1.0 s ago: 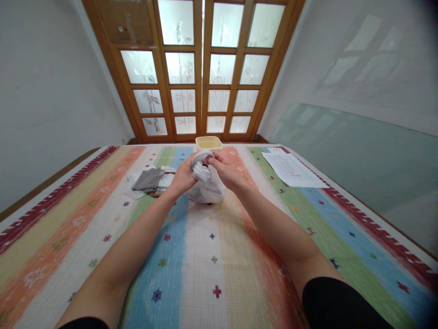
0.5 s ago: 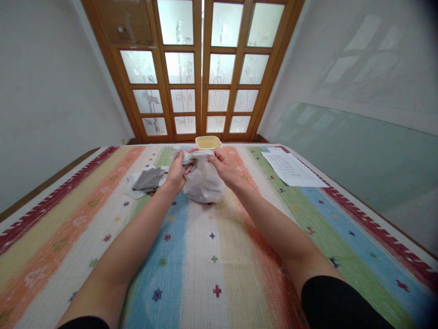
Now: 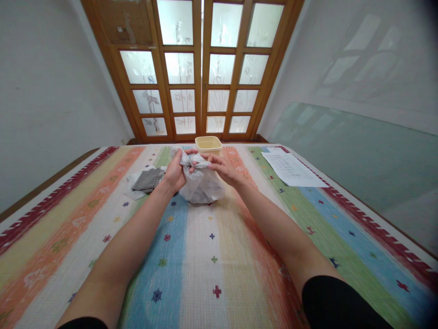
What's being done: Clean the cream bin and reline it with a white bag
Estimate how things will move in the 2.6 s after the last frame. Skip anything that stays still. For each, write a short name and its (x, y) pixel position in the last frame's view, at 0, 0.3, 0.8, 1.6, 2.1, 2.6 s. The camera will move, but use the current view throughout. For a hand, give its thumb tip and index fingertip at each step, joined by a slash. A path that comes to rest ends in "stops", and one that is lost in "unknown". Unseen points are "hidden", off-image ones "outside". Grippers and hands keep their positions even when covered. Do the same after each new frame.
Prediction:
left hand: (181, 145)/(197, 151) (190, 148)/(203, 157) (190, 150)/(203, 159) (185, 151)/(196, 157) (185, 148)/(197, 153) (193, 154)/(203, 150)
right hand: (206, 166)/(210, 168) (204, 175)/(194, 160) (201, 170)/(196, 165) (204, 165)/(208, 166) (204, 165)/(204, 168) (207, 158)/(205, 165)

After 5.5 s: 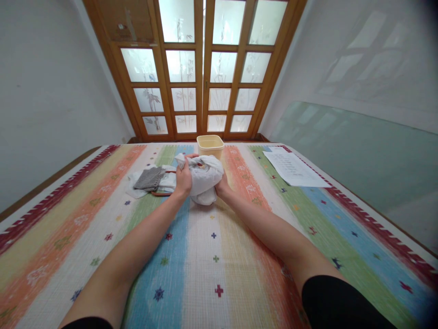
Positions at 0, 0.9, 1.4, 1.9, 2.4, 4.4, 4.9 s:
left hand: (188, 154)/(197, 158) (193, 164)/(198, 167) (201, 170)/(205, 172) (195, 165)/(196, 170) (196, 166)/(197, 172) (207, 158)/(210, 172) (179, 140)/(187, 160)
right hand: (209, 167)/(206, 163) (207, 169)/(206, 165) (202, 178)/(202, 171) unknown

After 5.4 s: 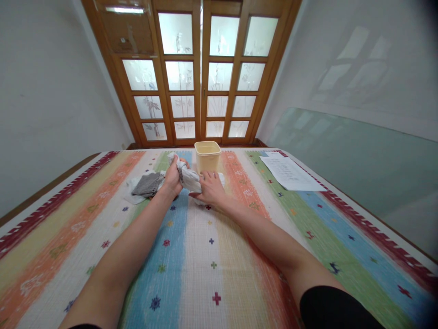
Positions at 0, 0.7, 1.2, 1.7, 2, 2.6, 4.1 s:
white plastic trash bag: (192, 182) (193, 185) (193, 184) (197, 183) (200, 184) (198, 186) (201, 188)
left hand: (176, 151)/(182, 166) (177, 154)/(183, 166) (174, 152)/(182, 166) (179, 154)/(185, 164) (185, 159)/(189, 166) (169, 152)/(179, 161) unknown
right hand: (190, 195)/(197, 180) (197, 192)/(196, 187) (189, 192)/(190, 180) (201, 169)/(197, 172) (208, 163)/(205, 167) (216, 158)/(217, 170) (213, 158)/(208, 162)

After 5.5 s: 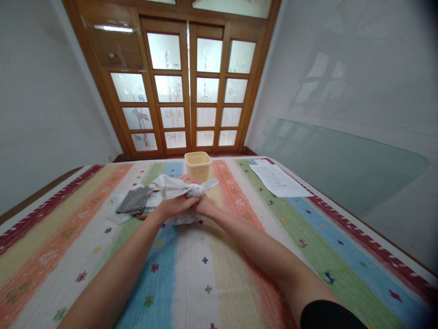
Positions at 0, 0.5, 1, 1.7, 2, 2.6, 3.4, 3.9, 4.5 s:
white plastic trash bag: (186, 199) (199, 189) (199, 193) (223, 179) (235, 178) (253, 176) (255, 178) (253, 181) (249, 175)
left hand: (197, 196)/(197, 189) (194, 185)/(196, 177) (192, 187)/(196, 185) (192, 192)/(198, 193) (193, 193)/(199, 195) (195, 195)/(199, 197) (195, 197)/(200, 200) (197, 198)/(201, 202) (198, 199)/(201, 203)

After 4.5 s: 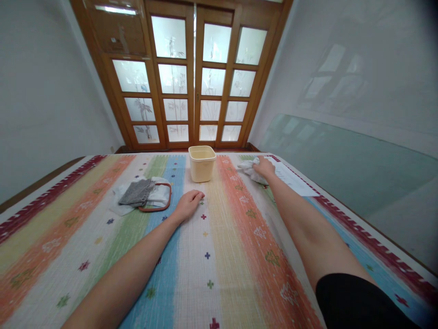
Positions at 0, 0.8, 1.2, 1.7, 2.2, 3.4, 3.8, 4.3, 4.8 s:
white plastic trash bag: (255, 172) (248, 172) (257, 174) (261, 180) stops
cream plastic bin: (202, 164) (202, 164) (202, 164) (202, 164) (202, 164) (194, 173) stops
gray cleaning cloth: (137, 192) (137, 192) (137, 192) (137, 192) (137, 192) (142, 177) (170, 175) (179, 183) (215, 150)
left hand: (202, 194)/(205, 198) (202, 194)/(205, 199) (202, 194)/(205, 199) (196, 191)/(200, 194) (164, 175)/(166, 176) (141, 169)/(134, 159) (169, 166)/(164, 147) (174, 168)/(174, 152) (186, 179)/(181, 166)
right hand: (257, 163)/(260, 157) (248, 173)/(255, 169) (256, 173)/(263, 168) (239, 170)/(243, 161) (208, 164)/(208, 158) (203, 170)/(204, 162) (192, 165)/(197, 153) (181, 181)/(182, 177) (212, 157)/(214, 152)

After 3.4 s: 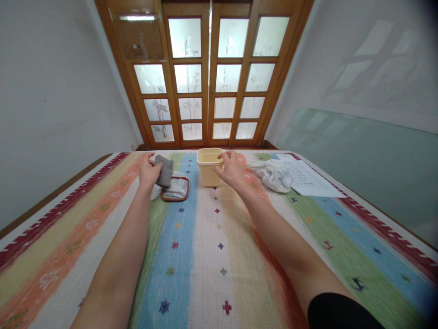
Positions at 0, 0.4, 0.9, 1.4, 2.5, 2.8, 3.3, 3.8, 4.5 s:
cream plastic bin: (210, 167) (212, 167) (212, 167) (212, 167) (198, 161) (197, 170) (207, 173) (204, 178) (214, 183)
gray cleaning cloth: (163, 171) (189, 168) (197, 174) (230, 146) (195, 182) (193, 189) (201, 185) (191, 190) hidden
left hand: (161, 164)/(155, 155) (187, 161)/(183, 143) (192, 162)/(192, 148) (202, 174)/(197, 162) (179, 170)/(194, 169) (174, 169)/(189, 163) (183, 171)/(197, 167) (182, 173)/(196, 168) (193, 177)/(206, 175)
right hand: (218, 166)/(219, 159) (208, 161)/(213, 149) (198, 175)/(198, 171) (227, 153)/(229, 149) (202, 179)/(196, 178) (199, 188)/(192, 185) (203, 182)/(199, 178) (193, 192)/(192, 196) (197, 189)/(194, 188)

